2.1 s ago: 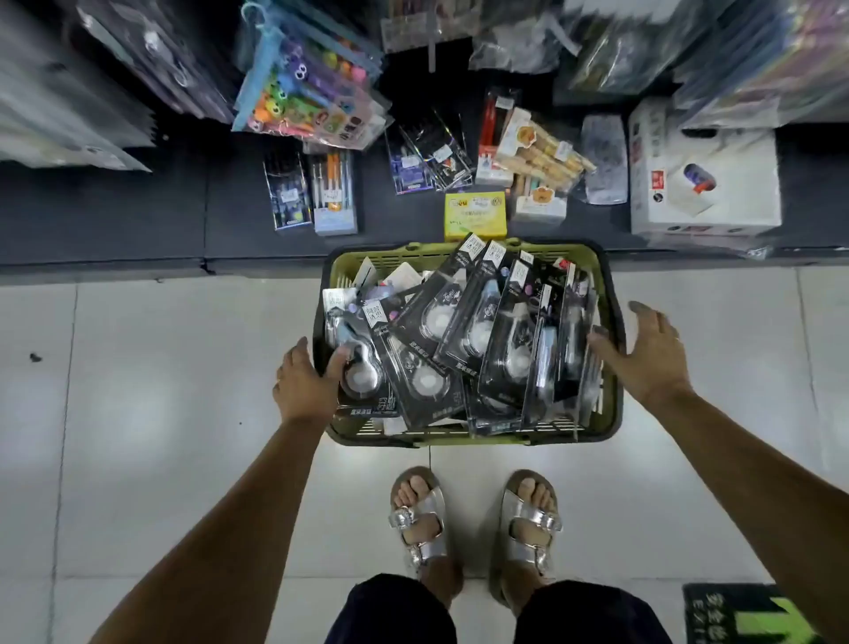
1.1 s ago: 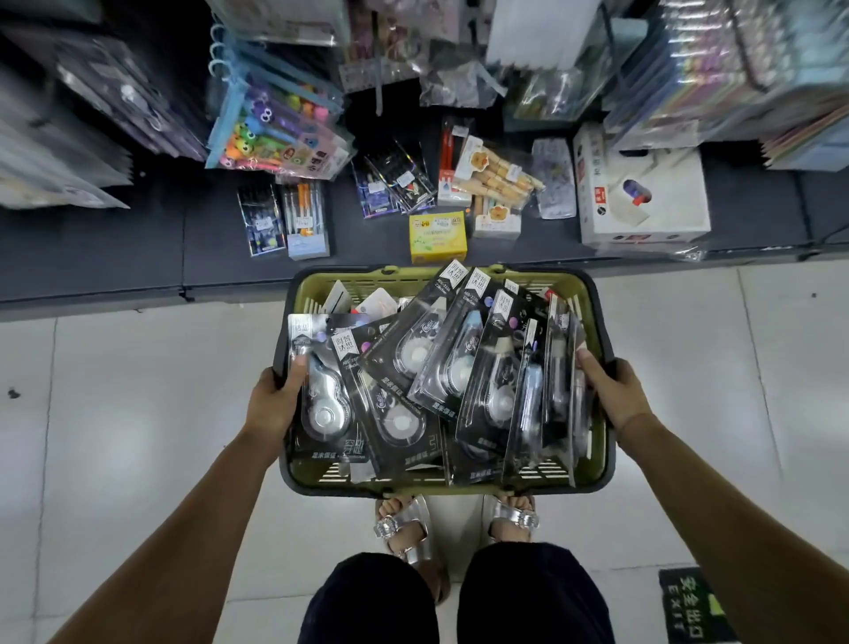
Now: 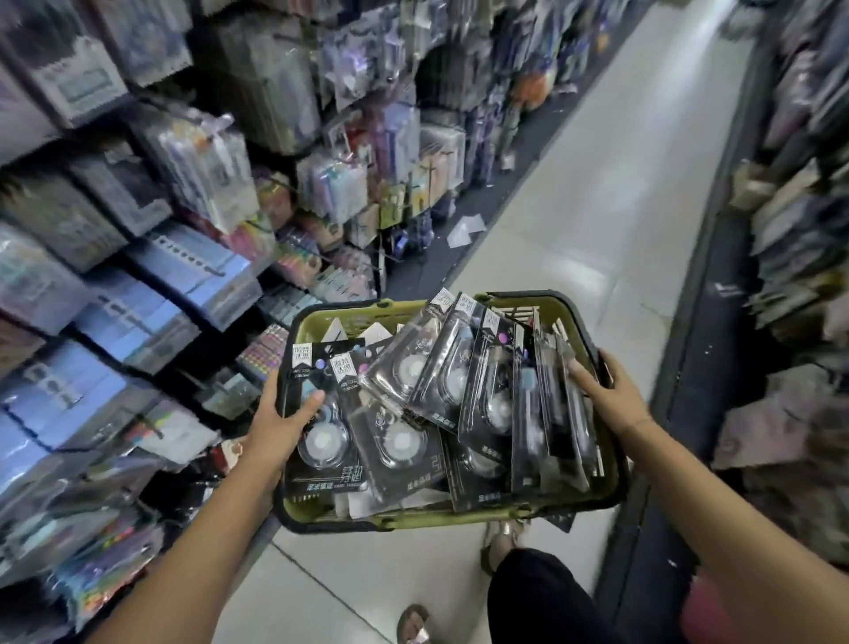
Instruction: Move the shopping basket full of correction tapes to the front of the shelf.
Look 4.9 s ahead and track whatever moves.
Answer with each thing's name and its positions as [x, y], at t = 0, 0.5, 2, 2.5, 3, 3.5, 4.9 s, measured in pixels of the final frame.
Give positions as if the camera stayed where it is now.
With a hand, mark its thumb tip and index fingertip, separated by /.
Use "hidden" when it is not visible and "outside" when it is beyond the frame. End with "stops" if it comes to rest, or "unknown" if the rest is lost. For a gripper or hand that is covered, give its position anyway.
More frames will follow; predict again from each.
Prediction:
green shopping basket: [448, 412] [588, 281] [705, 49] outside outside outside outside
left hand: [323, 389]/[290, 358] [482, 254]/[456, 238] [641, 31]/[620, 29] outside outside outside outside
right hand: [567, 361]/[584, 347] [693, 244]/[710, 248] [782, 13]/[790, 45] outside/[802, 1] outside outside outside

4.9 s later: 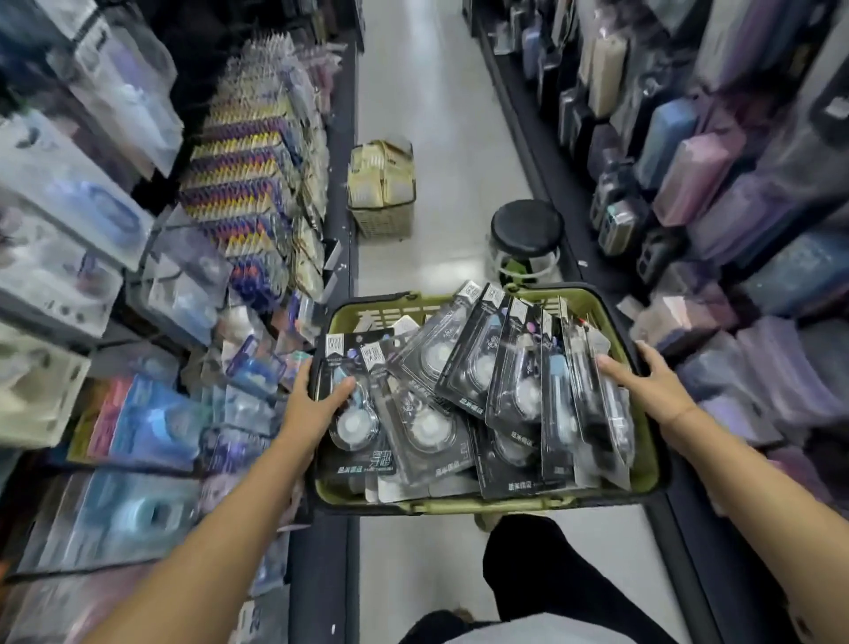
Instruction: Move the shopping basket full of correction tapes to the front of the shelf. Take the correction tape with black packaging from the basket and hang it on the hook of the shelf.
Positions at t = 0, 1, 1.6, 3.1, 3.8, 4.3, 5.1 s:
green shopping basket: [488, 400] [423, 115] [381, 102] [383, 240] [390, 261] [392, 255] [396, 250]
black correction tape packs, white dispensers: [558, 402] [558, 402] [558, 402] [558, 402] [558, 402] [558, 402] [393, 231]
black correction tape pack, white dispenser: [517, 373] [517, 373] [517, 373] [517, 373] [517, 373] [517, 373] [385, 238]
black correction tape pack, blue dispenser: [475, 353] [475, 353] [475, 353] [475, 353] [475, 353] [475, 353] [376, 244]
left hand: [352, 378]/[321, 356] [345, 130]/[314, 134] [326, 150]/[303, 160] [379, 281]/[368, 294] [384, 299]/[374, 312] [368, 286]/[357, 307] [387, 226]/[375, 255]
right hand: [599, 355]/[630, 335] [476, 79]/[490, 78] [397, 54]/[403, 56] [372, 205]/[361, 201] [375, 224]/[368, 221] [369, 221]/[361, 219] [388, 222]/[384, 226]

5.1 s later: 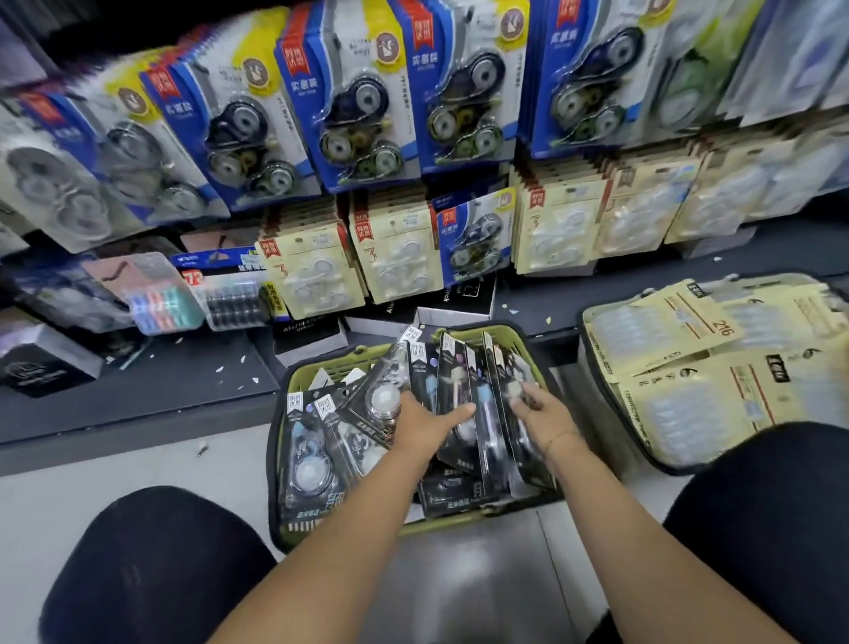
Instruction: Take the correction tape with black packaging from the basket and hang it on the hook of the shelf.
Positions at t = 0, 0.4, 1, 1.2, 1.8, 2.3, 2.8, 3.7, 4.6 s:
black correction tape packs, white dispensers: [494, 422] [501, 426] [447, 365] [398, 280] outside outside outside outside hidden
black correction tape pack, white dispenser: [455, 402] [442, 412] [363, 353] [310, 285] [19, 110] outside outside outside outside
black correction tape pack, blue dispenser: [423, 385] [407, 389] [317, 347] [263, 279] outside outside outside outside [63, 98]
left hand: [476, 401]/[411, 390] [458, 415]/[424, 407] [366, 353]/[335, 351] [309, 272]/[280, 280] outside outside outside outside outside
right hand: [513, 402]/[506, 395] [501, 422]/[510, 411] [440, 358]/[445, 361] [403, 270]/[394, 249] outside outside outside outside outside

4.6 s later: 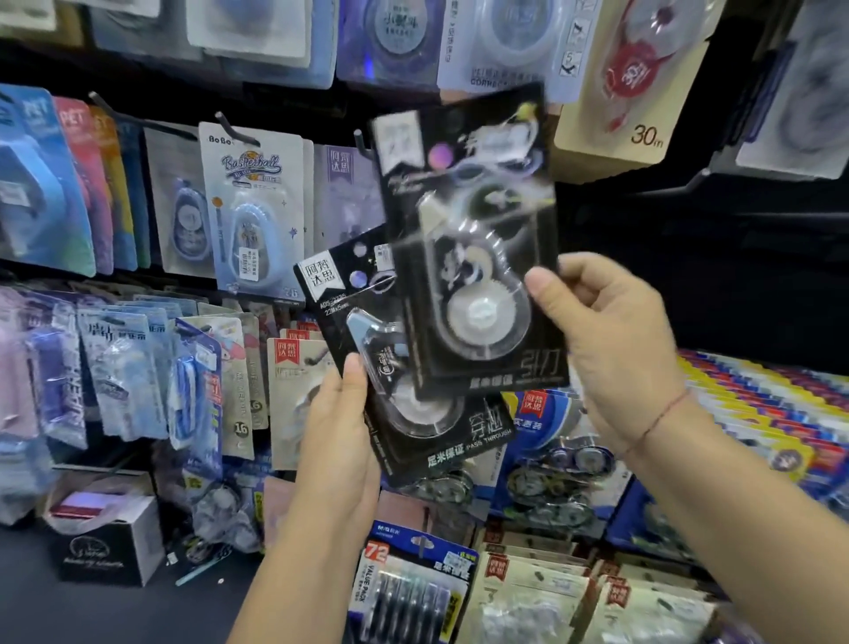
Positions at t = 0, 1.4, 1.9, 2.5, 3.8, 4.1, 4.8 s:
black correction tape pack, white dispenser: [471, 246] [495, 249] [484, 245] hidden hidden hidden hidden
black correction tape pack, blue dispenser: [402, 361] [357, 347] [366, 332] [536, 259] [491, 253] [492, 249] hidden
left hand: [359, 354]/[392, 342] [316, 349]/[341, 334] [322, 339]/[349, 323] [443, 361]/[437, 338] [468, 396]/[465, 372] [470, 399]/[466, 376] outside
right hand: [525, 273]/[523, 276] [513, 263]/[526, 263] [472, 297]/[476, 283] [564, 272]/[552, 276] [510, 258]/[522, 262] [503, 259]/[519, 270] outside

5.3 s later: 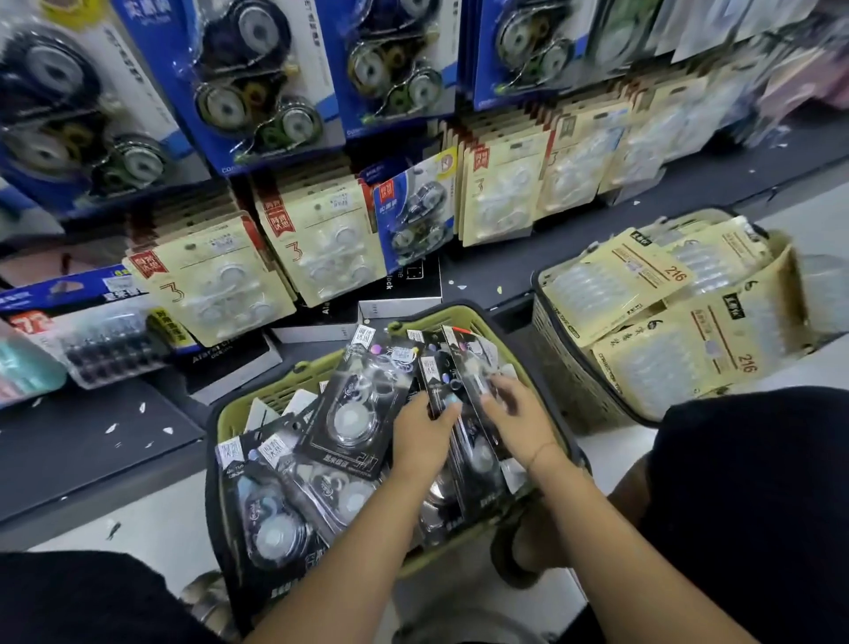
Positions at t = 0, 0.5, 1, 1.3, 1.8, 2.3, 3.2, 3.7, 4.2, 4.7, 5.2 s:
black correction tape packs, white dispensers: [475, 412] [432, 416] [438, 419] [432, 422] [431, 423] [364, 350] hidden hidden hidden outside outside
black correction tape pack, blue dispenser: hidden [368, 422] [368, 422] [368, 422] [357, 446] [222, 390] hidden hidden hidden hidden hidden
black correction tape pack, white dispenser: [357, 402] [334, 403] [350, 418] [349, 410] [329, 405] [250, 325] hidden hidden hidden hidden hidden
left hand: [458, 396]/[437, 400] [384, 392]/[372, 405] [386, 396]/[328, 387] [381, 399]/[324, 369] [380, 405]/[350, 401] [316, 336]/[282, 322] outside outside outside outside outside
right hand: [481, 398]/[485, 380] [435, 414]/[474, 379] [445, 407]/[468, 423] [439, 413]/[463, 421] [436, 418]/[455, 425] [385, 353]/[401, 325] unknown

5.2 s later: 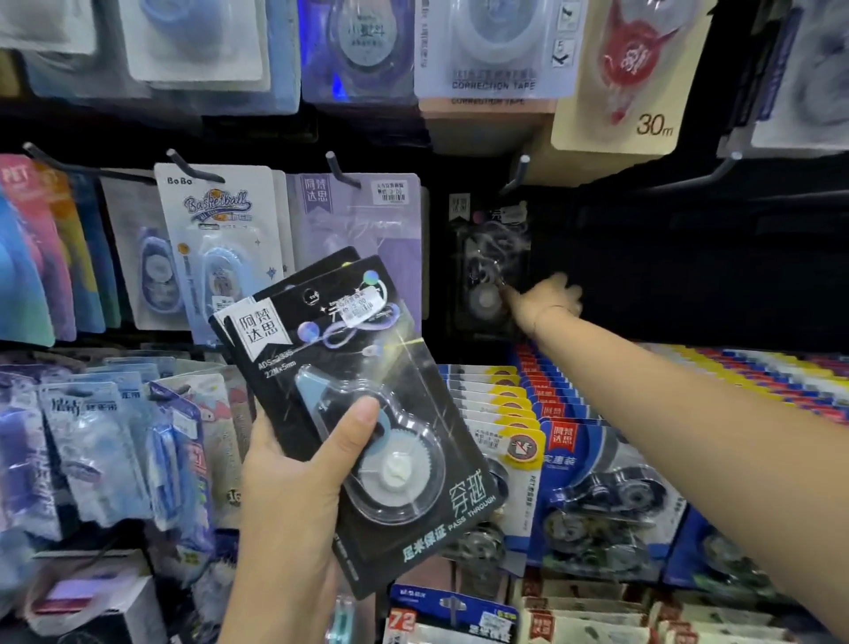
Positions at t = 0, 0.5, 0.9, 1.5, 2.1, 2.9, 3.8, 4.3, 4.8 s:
black correction tape pack, blue dispenser: [367, 418] [426, 418] [489, 323] [532, 302] [490, 270] hidden hidden hidden hidden
black correction tape pack, white dispenser: [299, 277] [284, 337] [389, 421] [375, 419] [366, 412] [576, 260] [552, 301] [495, 278] [488, 275]
left hand: [373, 414]/[344, 371] [439, 419]/[403, 373] [395, 408]/[398, 383] [362, 405]/[364, 388] [358, 412]/[364, 395] [465, 418]/[442, 362] [513, 480]/[487, 397] [507, 474]/[484, 401] [503, 474]/[481, 410]
right hand: [500, 279]/[551, 278] [450, 454]/[484, 409] [526, 358]/[551, 321] [561, 311]/[580, 298] [487, 285]/[521, 302] [595, 271]/[595, 249] [578, 302]/[577, 292] [503, 283]/[515, 290] [505, 290]/[541, 283]

